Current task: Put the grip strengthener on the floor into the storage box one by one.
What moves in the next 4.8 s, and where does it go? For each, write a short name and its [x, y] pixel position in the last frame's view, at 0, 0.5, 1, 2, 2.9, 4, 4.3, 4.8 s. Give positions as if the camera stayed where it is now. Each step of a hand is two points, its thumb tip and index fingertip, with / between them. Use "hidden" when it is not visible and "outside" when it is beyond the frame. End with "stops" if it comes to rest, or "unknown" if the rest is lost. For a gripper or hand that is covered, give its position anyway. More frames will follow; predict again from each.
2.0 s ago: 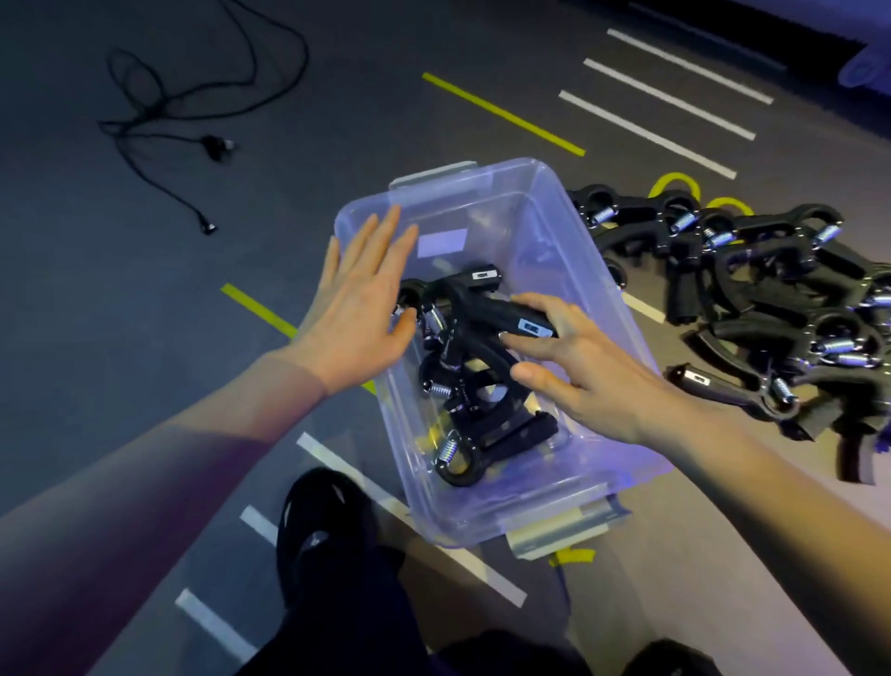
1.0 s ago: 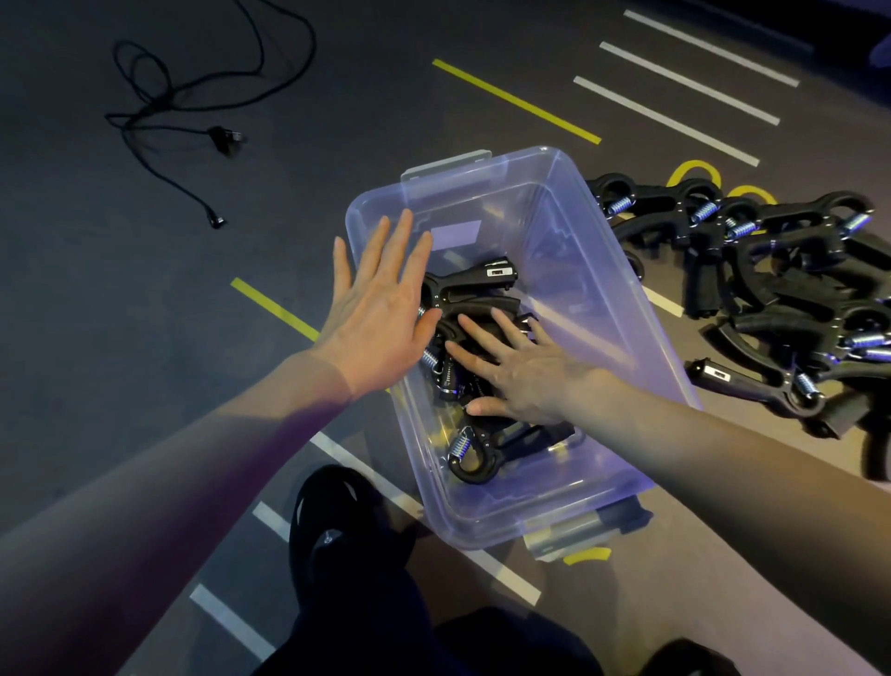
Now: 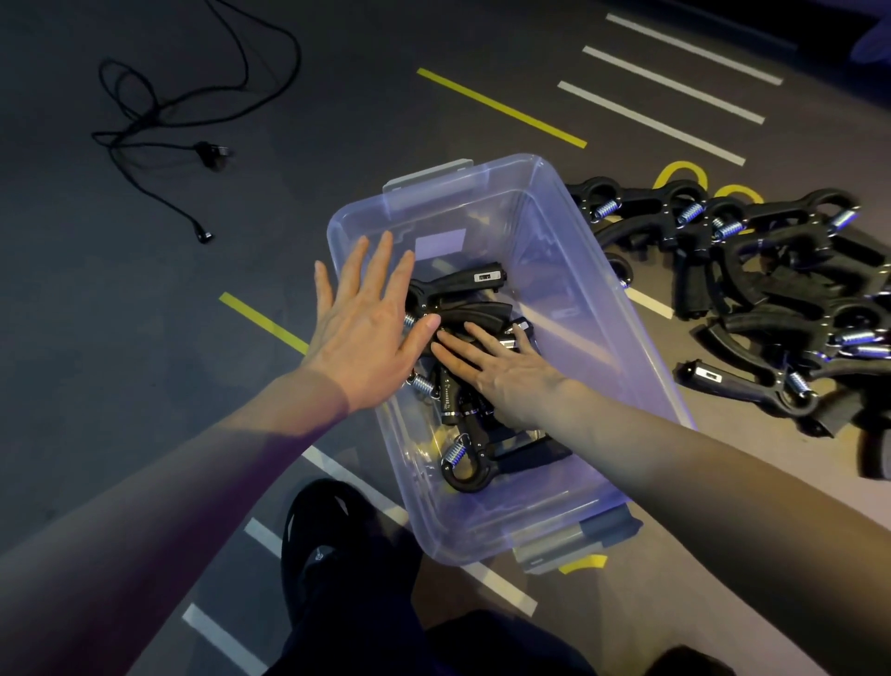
black grip strengthener: [807, 321] [807, 321] [807, 321] [822, 328] [784, 184] [464, 293] [467, 309] [483, 437]
left hand: [432, 305]/[404, 237] [536, 291]/[490, 213] [792, 398]/[741, 300] [758, 393]/[692, 339] [709, 245]/[627, 134] [472, 291]/[455, 322] [481, 324]/[469, 313] [440, 332]/[396, 263]
right hand: [498, 396]/[436, 338] [505, 354]/[475, 282] [865, 329]/outside [784, 371]/[788, 347] [782, 290]/[752, 243] [475, 388]/[454, 331] [490, 357]/[474, 333] [483, 453]/[492, 443]

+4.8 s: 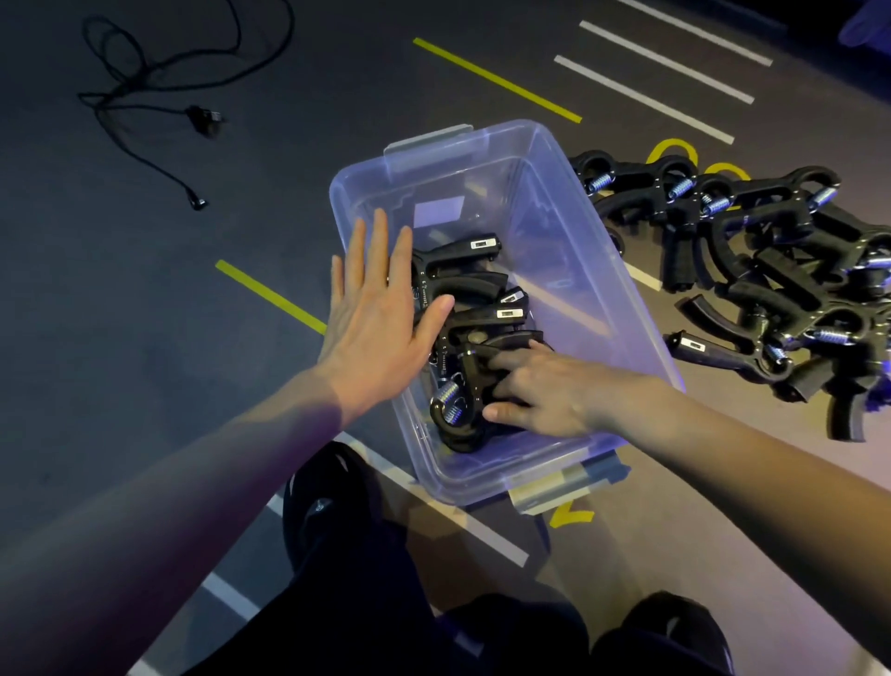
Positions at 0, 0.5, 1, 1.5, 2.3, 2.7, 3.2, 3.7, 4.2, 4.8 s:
black grip strengthener: [796, 304] [796, 304] [796, 304] [796, 304] [796, 304] [796, 304] [802, 300] [867, 215] [643, 154] [468, 220]
left hand: [442, 289]/[399, 222] [448, 292]/[404, 223] [465, 302]/[426, 225] [471, 300]/[430, 229] [740, 353]/[708, 262] [715, 347]/[657, 316] [714, 348]/[666, 312] [723, 338]/[684, 248] [585, 205]/[577, 113] [476, 223]/[466, 207]
right hand: [481, 409]/[488, 403] [478, 436]/[474, 413] [465, 442]/[455, 385] [456, 447]/[455, 387] [834, 326]/[885, 305] [820, 312]/[832, 313] [817, 322]/[814, 325] [880, 268]/outside [682, 179]/[690, 107] [514, 271]/[494, 268]

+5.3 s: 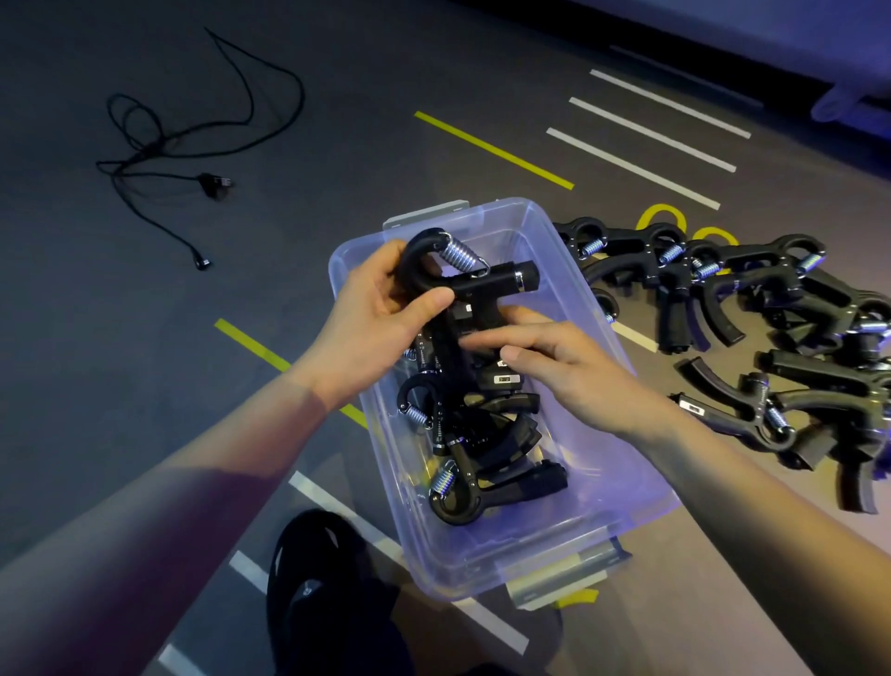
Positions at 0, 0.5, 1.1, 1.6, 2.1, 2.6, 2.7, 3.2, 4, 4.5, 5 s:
black grip strengthener: [448, 290] [438, 327] [433, 325] stops
black grip strengthener: [738, 407] [738, 407] [738, 407] [738, 407] [738, 407] [738, 407] [735, 402] [731, 402] [700, 274] [497, 302] [472, 367]
left hand: [447, 291]/[440, 261] [395, 321]/[350, 247] [401, 321]/[358, 253] [405, 322]/[362, 255] [724, 408]/[677, 297] [736, 446]/[670, 401] [734, 444]/[667, 405] [727, 441]/[681, 388] [709, 239]/[671, 180] [488, 267]/[493, 276] [408, 332]/[377, 270]
right hand: [498, 347]/[460, 335] [462, 352]/[454, 324] [462, 363]/[439, 339] [458, 363]/[435, 338] [710, 333]/[751, 280] [741, 406]/[732, 409] [744, 402]/[741, 401] [737, 433]/[734, 410] [743, 344]/[685, 277] [499, 357]/[518, 298] [508, 357]/[476, 324]

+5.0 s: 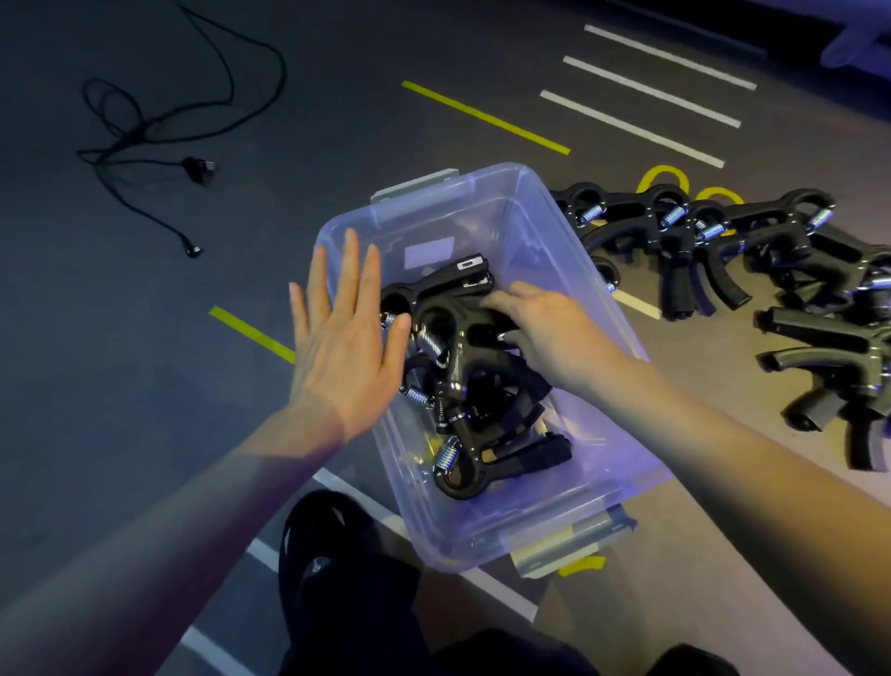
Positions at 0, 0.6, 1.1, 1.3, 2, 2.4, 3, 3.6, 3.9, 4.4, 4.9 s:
black grip strengthener: [471, 342] [442, 360] [479, 346] stops
black grip strengthener: [842, 344] [842, 344] [842, 344] [842, 344] [842, 344] [842, 344] [822, 344] [859, 293] [623, 266] [464, 366] [461, 378]
left hand: [402, 307]/[366, 244] [399, 315]/[362, 252] [401, 317]/[366, 254] [404, 316]/[366, 253] [649, 334]/[606, 232] [747, 405]/[716, 318] [721, 403]/[674, 373] [741, 355]/[701, 270] [586, 245]/[529, 172] [455, 324]/[436, 321] [449, 325]/[431, 333]
right hand: [507, 329]/[473, 297] [447, 378]/[432, 316] [483, 375]/[420, 326] [488, 372]/[422, 328] [716, 273]/[768, 198] [856, 367]/[880, 351] [850, 380]/[837, 380] outside [726, 249]/[706, 260] [474, 379]/[468, 320] [475, 429]/[446, 338]

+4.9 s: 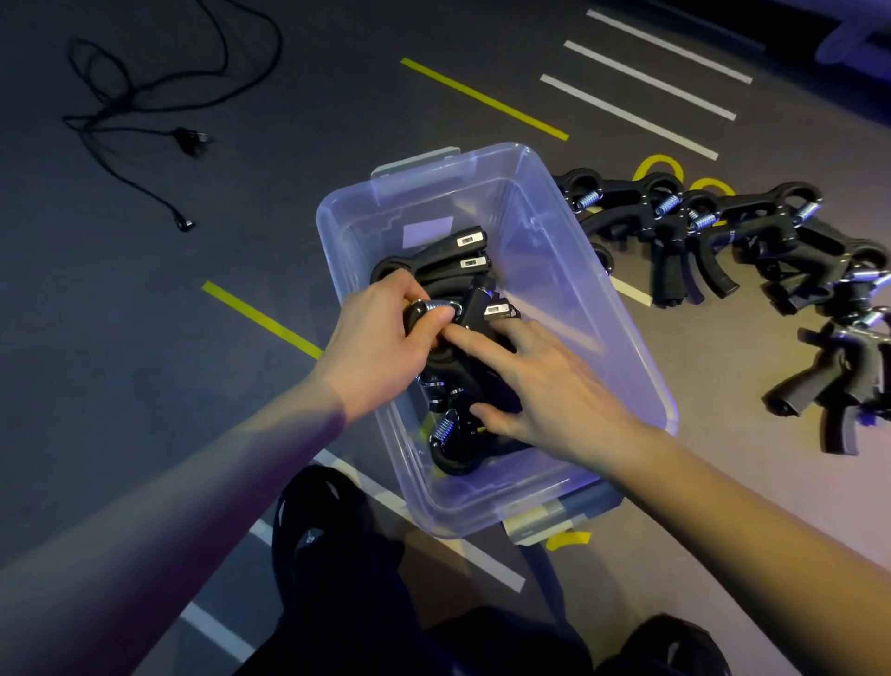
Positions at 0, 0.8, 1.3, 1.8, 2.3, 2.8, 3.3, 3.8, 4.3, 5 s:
black grip strengthener: [457, 355] [469, 416] [464, 427] [484, 435] stops
black grip strengthener: [856, 355] [856, 355] [856, 355] [856, 355] [856, 355] [856, 355] [861, 354] [861, 262] [467, 212] [420, 267]
left hand: [448, 301]/[430, 309] [433, 330]/[416, 294] [432, 331]/[414, 297] [434, 333]/[416, 303] [542, 303]/[501, 251] [720, 379]/[675, 314] [717, 373]/[658, 337] [711, 357]/[669, 265] [452, 279]/[395, 207] [414, 318]/[403, 280]
right hand: [470, 404]/[444, 313] [477, 443]/[439, 402] [437, 462]/[431, 376] [440, 441]/[449, 377] [602, 295]/[591, 249] [877, 350]/outside [885, 363]/[863, 387] outside/[882, 286] [514, 257]/[488, 226] [447, 266]/[452, 268]

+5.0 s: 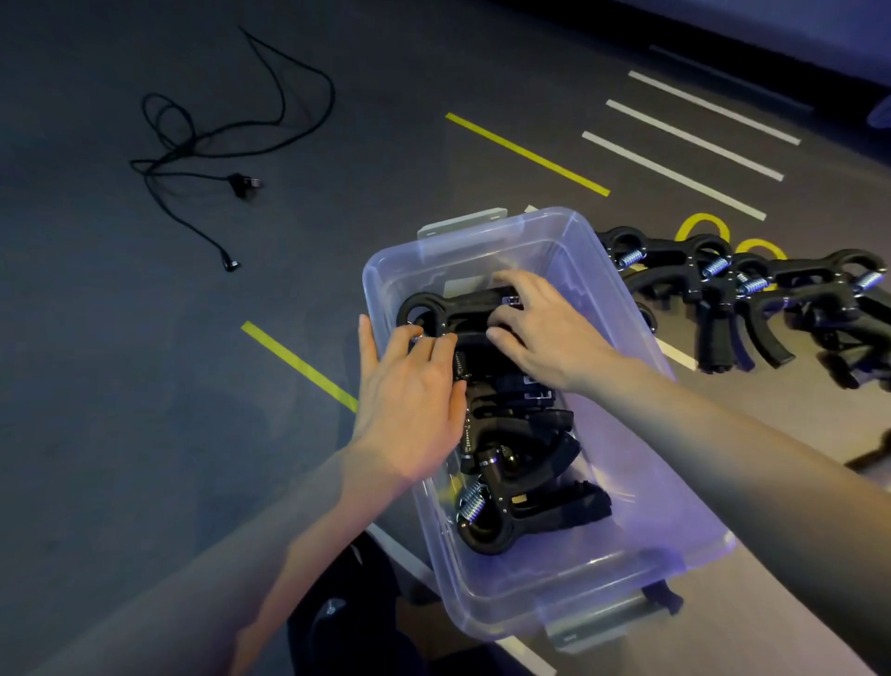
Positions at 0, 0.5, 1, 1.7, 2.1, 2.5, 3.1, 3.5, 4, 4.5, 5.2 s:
black grip strengthener: [459, 323] [462, 326] [469, 326] [485, 323] stops
black grip strengthener: outside outside outside outside outside outside outside [793, 258] [525, 394] [496, 385] [501, 393]
left hand: [454, 381]/[444, 341] [454, 382]/[447, 350] [455, 382]/[448, 353] [576, 390]/[569, 328] [782, 504]/[740, 402] [811, 476]/[745, 382] [818, 489]/[746, 374] [632, 340]/[624, 208] [480, 378]/[492, 348] [494, 362]/[468, 370] [469, 371]/[453, 309]
right hand: [489, 326]/[492, 326] [496, 349]/[470, 304] [473, 345]/[463, 315] [649, 294]/[632, 263] [864, 464]/outside [845, 451]/[832, 464] [874, 456]/[881, 416] [738, 393]/[748, 320] [584, 457]/[535, 422] [548, 419]/[537, 393] [507, 445]/[491, 434]

